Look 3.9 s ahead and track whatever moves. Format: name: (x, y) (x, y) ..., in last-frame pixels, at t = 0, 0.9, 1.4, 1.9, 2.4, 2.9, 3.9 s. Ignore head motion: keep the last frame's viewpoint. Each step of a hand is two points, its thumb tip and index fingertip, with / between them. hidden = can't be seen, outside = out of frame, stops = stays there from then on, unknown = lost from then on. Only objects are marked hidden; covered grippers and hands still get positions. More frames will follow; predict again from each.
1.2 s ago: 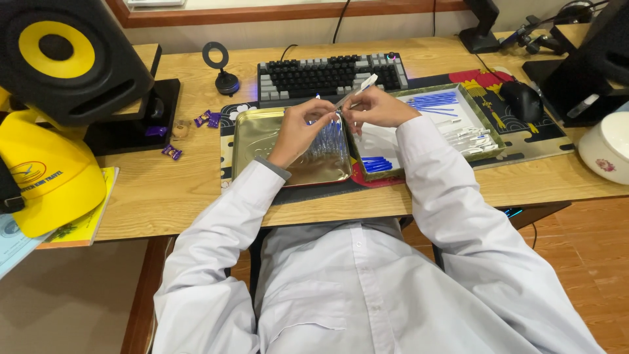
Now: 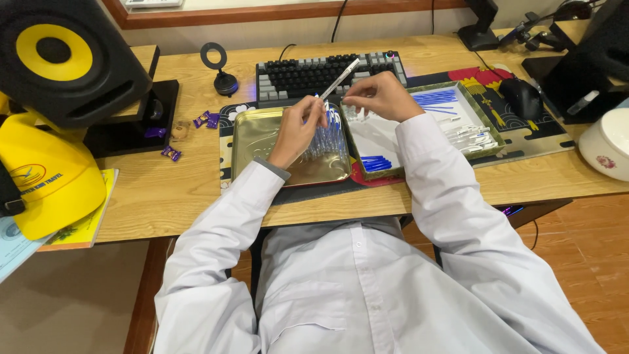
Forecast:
right hand: (348, 103)/(345, 97) (375, 119)/(377, 105) (367, 116)/(362, 107) (336, 114)/(331, 105) (338, 98)/(336, 95) (376, 56)/(375, 58) (371, 66)/(368, 63)

